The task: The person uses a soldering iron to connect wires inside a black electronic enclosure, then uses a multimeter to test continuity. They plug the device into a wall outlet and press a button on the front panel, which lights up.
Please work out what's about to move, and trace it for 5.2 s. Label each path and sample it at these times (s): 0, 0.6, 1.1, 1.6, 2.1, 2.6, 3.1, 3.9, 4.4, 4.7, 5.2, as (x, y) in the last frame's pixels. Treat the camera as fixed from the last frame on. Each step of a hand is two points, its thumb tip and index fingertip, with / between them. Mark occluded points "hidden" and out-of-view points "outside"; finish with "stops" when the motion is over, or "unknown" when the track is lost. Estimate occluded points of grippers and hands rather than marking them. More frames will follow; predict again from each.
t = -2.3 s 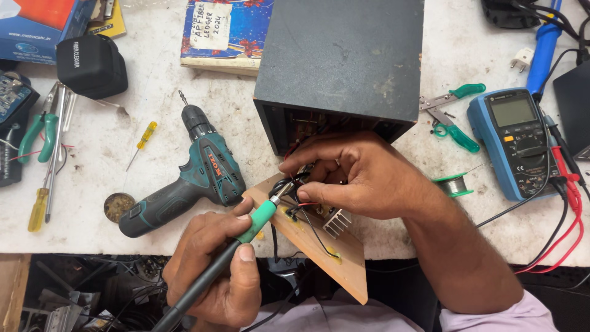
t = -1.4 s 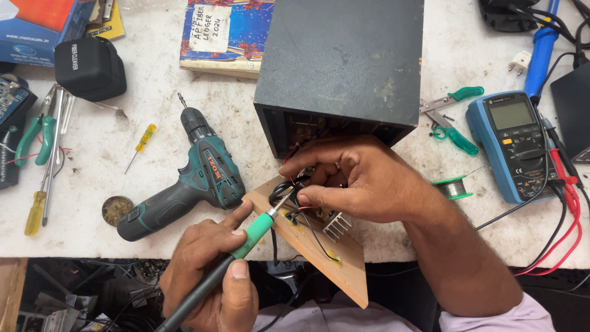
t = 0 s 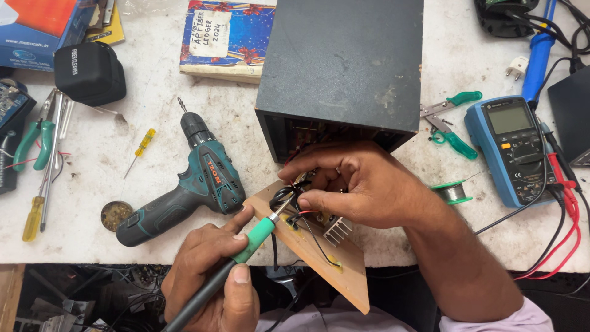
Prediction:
soldering iron with green grip: (240, 255) (271, 256) (487, 325) outside outside outside stops
wooden back panel with circuit board: (312, 240) (327, 233) (327, 233) (327, 233) (327, 233) (327, 233) (375, 265) (430, 300) stops
left hand: (240, 260)/(237, 239) (324, 308)/(318, 303) outside outside outside (409, 241)/(380, 233) (394, 230)/(369, 224) (414, 235)/(393, 228) (417, 242)/(404, 234) (414, 234)/(404, 226) (415, 227)/(408, 221)
right hand: (307, 205)/(287, 177) (378, 171)/(363, 150) outside outside outside (550, 325)/(557, 302) (452, 291)/(457, 283) (474, 270)/(476, 262) (437, 239)/(431, 228) (440, 232)/(432, 227) (438, 213)/(430, 207)

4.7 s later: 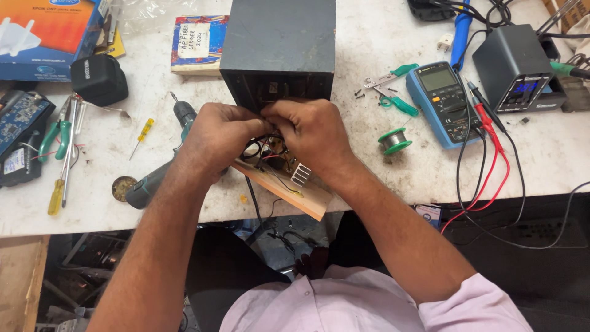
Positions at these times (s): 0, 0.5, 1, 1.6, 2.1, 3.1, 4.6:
wooden back panel with circuit board: (281, 178) (281, 178) (281, 178) (278, 174) (277, 173) (276, 169) (273, 163)
left hand: (264, 127)/(266, 128) (266, 123)/(271, 126) (263, 115)/(271, 120) (259, 108)/(262, 111) (257, 133)/(259, 128) (248, 132)/(260, 124) (264, 125)/(268, 121)
right hand: (274, 116)/(266, 111) (278, 106)/(271, 102) (279, 107)/(270, 102) (268, 130)/(272, 122) (269, 134)/(272, 128) (272, 134)/(275, 130) (274, 129)/(276, 124)

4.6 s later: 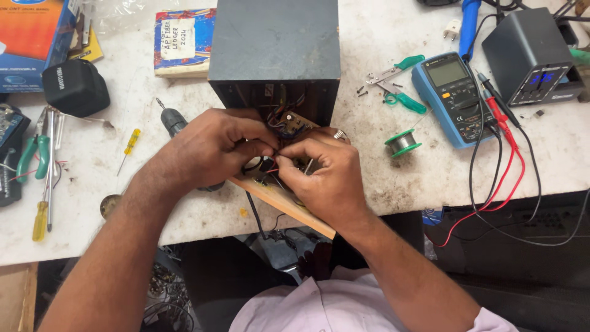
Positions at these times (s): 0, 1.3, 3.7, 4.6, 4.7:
wooden back panel with circuit board: (281, 196) (280, 191) (175, 223) (229, 208) (226, 207)
left hand: (269, 154)/(273, 148) (247, 131)/(263, 117) unknown
right hand: (281, 159)/(283, 154) (286, 161)/(291, 157) (215, 211)/(223, 205) (231, 171)/(250, 176) (229, 169)/(251, 176)

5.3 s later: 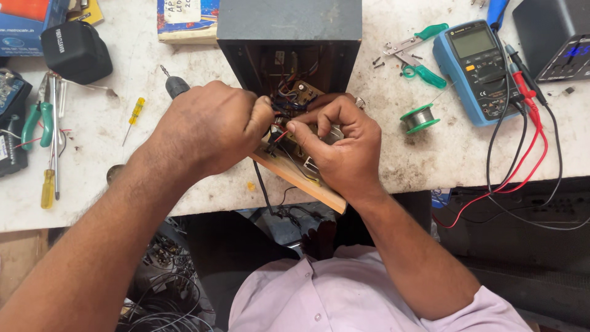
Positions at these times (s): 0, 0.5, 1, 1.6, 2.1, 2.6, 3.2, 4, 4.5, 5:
small black lighter: hidden hidden hidden hidden hidden hidden (261, 106) (189, 105) (161, 204) (163, 264)
left hand: (263, 101)/(241, 134) (270, 101)/(244, 129) (274, 100)/(245, 132) (262, 97)/(235, 129) (269, 96)/(241, 131) (274, 100)/(245, 134) (267, 117)/(279, 93) (226, 107)/(210, 107) (197, 209)/(185, 187) (194, 266)/(185, 242)
right hand: (293, 125)/(323, 136) (294, 126)/(323, 137) (294, 126)/(324, 137) (294, 126)/(322, 137) (295, 126)/(323, 137) (295, 126)/(322, 138) (297, 127)/(324, 138) (293, 129)/(303, 123) (266, 121)/(271, 119) (245, 115)/(261, 115)

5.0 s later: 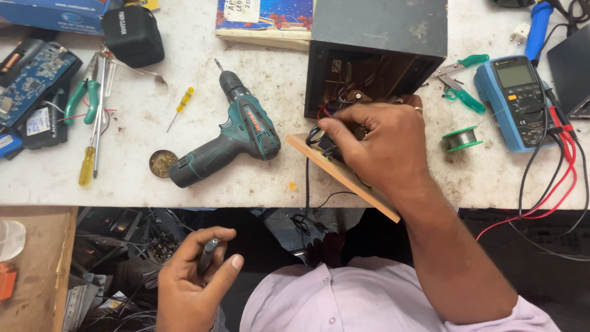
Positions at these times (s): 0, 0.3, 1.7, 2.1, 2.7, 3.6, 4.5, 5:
wooden back panel with circuit board: (339, 168) (350, 158) (350, 158) (350, 158) (350, 158) (376, 176) (384, 186) (389, 187)
clear spray bottle: (10, 240) (10, 240) (10, 240) (10, 240) (132, 225) (306, 205) (303, 212) (301, 214)
right hand: (330, 118)/(338, 120) (354, 103)/(348, 116) unknown

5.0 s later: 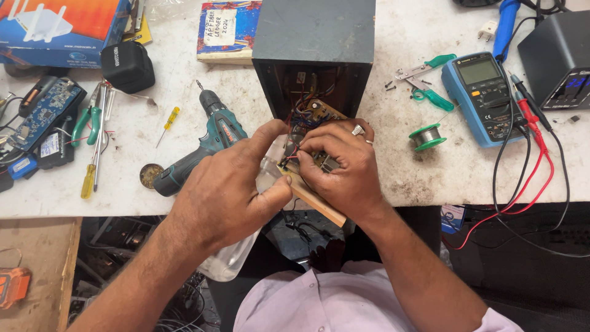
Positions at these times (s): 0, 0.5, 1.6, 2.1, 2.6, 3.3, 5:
wooden back panel with circuit board: (306, 187) (295, 179) (276, 176) (286, 173) (286, 136) (299, 98) (407, 69)
black box enclosure: (313, 48) (313, 48) (313, 48) (313, 48) (313, 48) (312, 39) (345, 41)
clear spray bottle: (247, 219) (211, 213) hidden hidden hidden hidden hidden
left hand: (284, 186)/(278, 123) (203, 218)/(125, 138) unknown
right hand: (300, 155)/(306, 154) (282, 144)/(294, 134) (294, 126)/(303, 125) (334, 197)/(326, 184) (304, 134)/(304, 112) (311, 96)/(374, 28) (342, 113)/(459, 16)

